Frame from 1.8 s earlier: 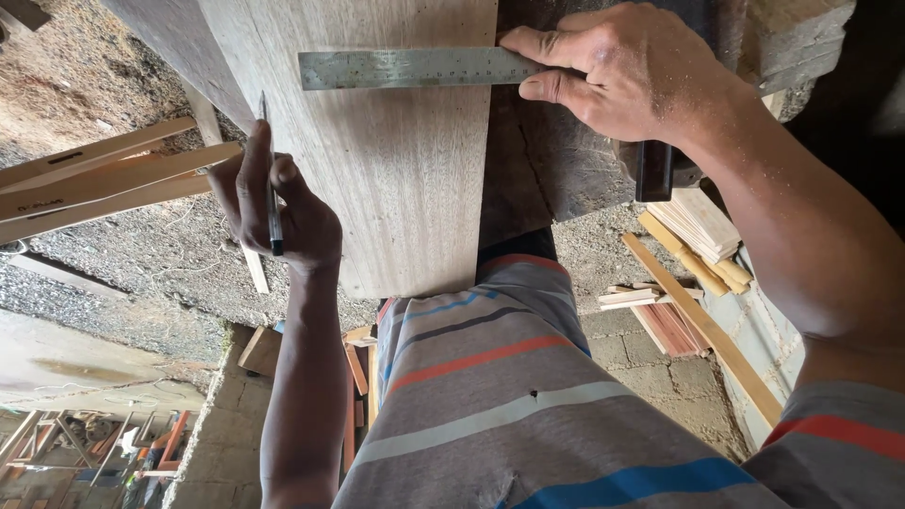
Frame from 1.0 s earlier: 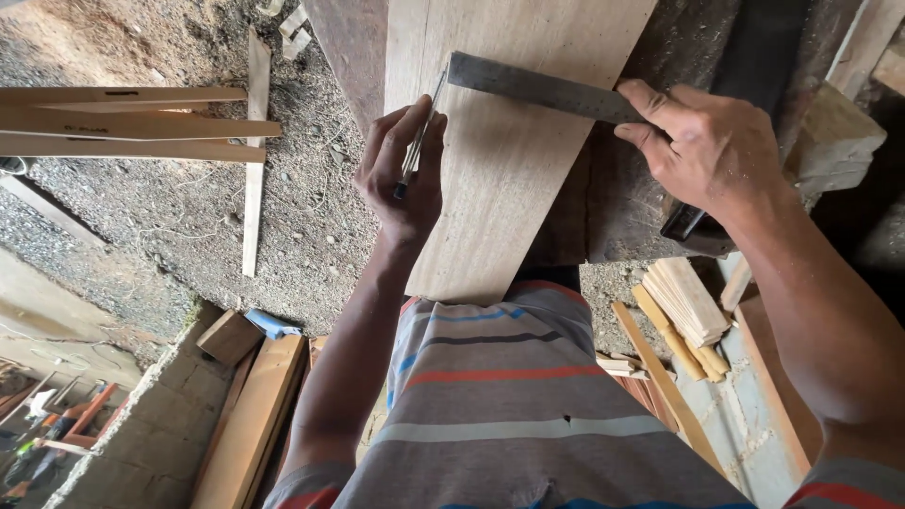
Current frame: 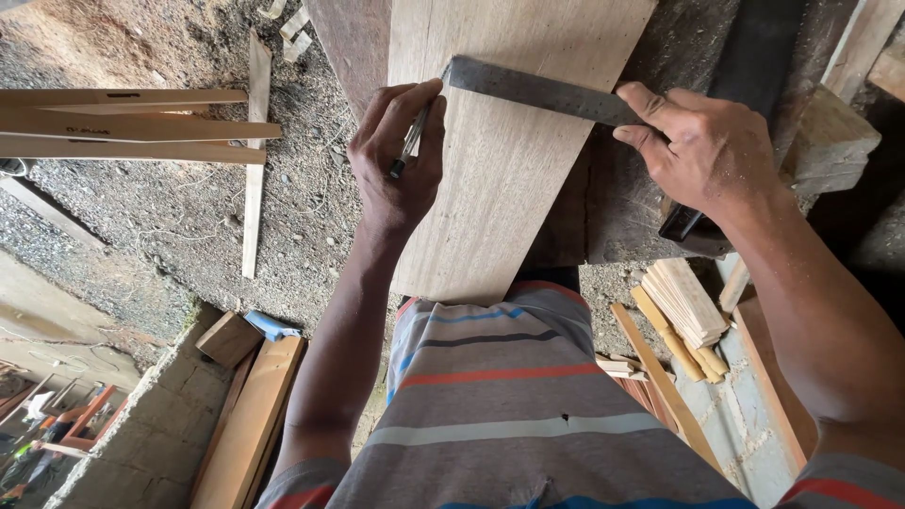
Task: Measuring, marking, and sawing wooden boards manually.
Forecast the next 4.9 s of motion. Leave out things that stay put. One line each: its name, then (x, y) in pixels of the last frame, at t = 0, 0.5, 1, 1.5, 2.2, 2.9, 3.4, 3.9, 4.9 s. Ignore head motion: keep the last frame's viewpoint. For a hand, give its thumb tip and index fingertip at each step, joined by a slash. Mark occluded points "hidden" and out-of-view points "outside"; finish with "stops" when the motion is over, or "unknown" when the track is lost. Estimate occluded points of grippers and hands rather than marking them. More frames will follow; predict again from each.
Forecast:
clear pen with black cap: (419, 124) (384, 132) outside outside (340, 131) (461, 493) hidden hidden (393, 345)
metal try square: (573, 99) (568, 97) (657, 103) hidden hidden hidden hidden hidden hidden
grey and reddish wooden board: hidden hidden outside outside outside (454, 326) (452, 177) (417, 242) (493, 200)
left hand: (436, 101)/(441, 89) (363, 61)/(376, 38) outside outside outside (473, 488)/(400, 458) (399, 370)/(396, 347) (390, 359)/(402, 358) (402, 330)/(407, 324)
right hand: (622, 138)/(628, 82) (620, 136)/(629, 80) (622, 172)/(670, 131) (612, 16)/outside outside outside outside unknown

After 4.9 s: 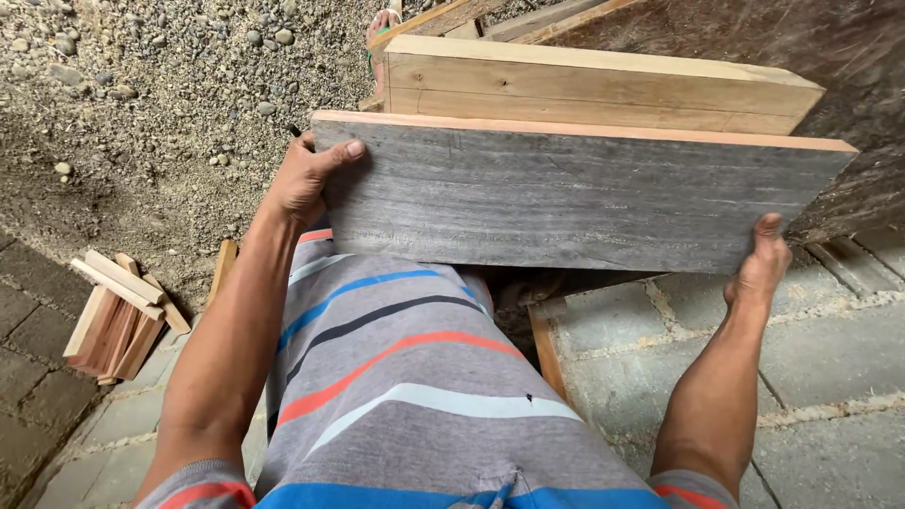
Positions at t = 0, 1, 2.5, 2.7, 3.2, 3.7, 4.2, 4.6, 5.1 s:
clear pen with black cap: (297, 134) hidden (311, 136) (311, 134) (310, 128) (312, 130) (332, 75) (348, 27) hidden
grey and reddish wooden board: (573, 195) (539, 196) (536, 191) (540, 192) (541, 190) (586, 195) (582, 193) (578, 201) (599, 206)
left hand: (361, 149)/(352, 144) (366, 149)/(356, 144) (366, 153)/(364, 135) (366, 152)/(363, 137) (366, 150)/(365, 128) (372, 146)/(371, 135) (318, 157)/(327, 127) outside/(332, 13) (744, 118)/(742, 121)
right hand: (770, 213)/(753, 242) (770, 216)/(758, 243) (753, 306)/(730, 303) (759, 304)/(734, 300) (761, 309)/(728, 306) (717, 255)/(714, 251) (555, 190)/(692, 184) (550, 190)/(688, 187) (547, 187)/(696, 186)

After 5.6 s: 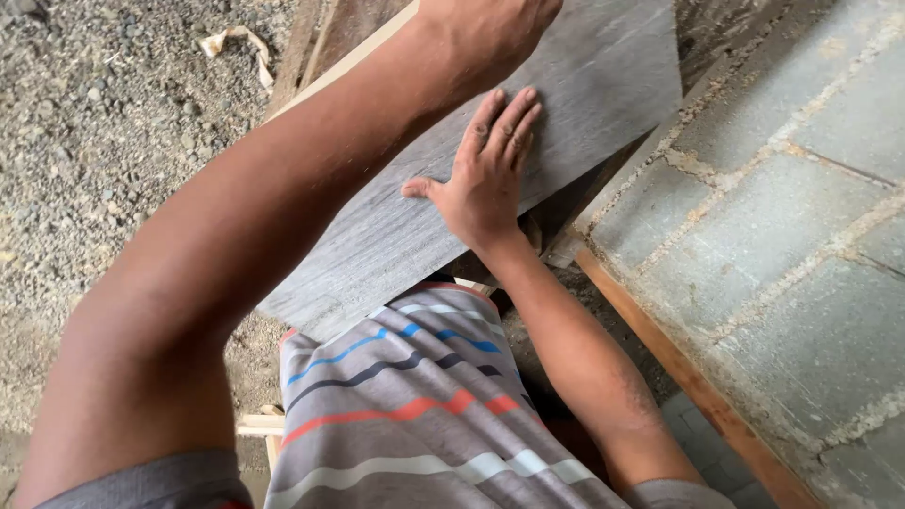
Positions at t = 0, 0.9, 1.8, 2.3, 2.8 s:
grey and reddish wooden board: (460, 167) (462, 161) (448, 165) (440, 165) (449, 170)
left hand: (513, 10)/(524, 6) (200, 251)/(217, 254) unknown

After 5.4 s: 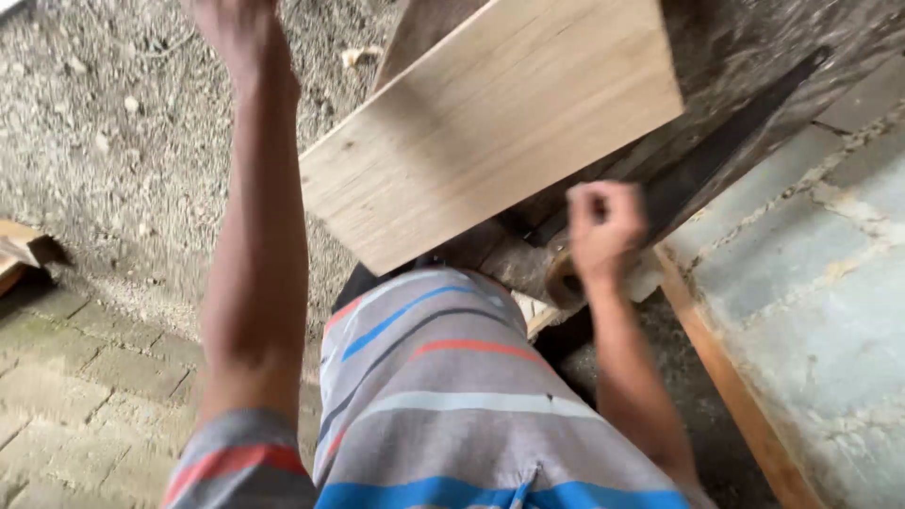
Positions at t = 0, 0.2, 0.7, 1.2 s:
clear pen with black cap: hidden (200, 153) (271, 171) (176, 97)
metal try square: (601, 191) (576, 188) (485, 286) (727, 377)
thick pale wooden board: (488, 120) (488, 120) (476, 126) (434, 110)
left hand: outside (212, 153)/(219, 160) (283, 171)/(299, 177) (188, 122)/(232, 94)
right hand: (593, 181)/(600, 183) (499, 235)/(529, 211) (425, 324)/(427, 293) outside

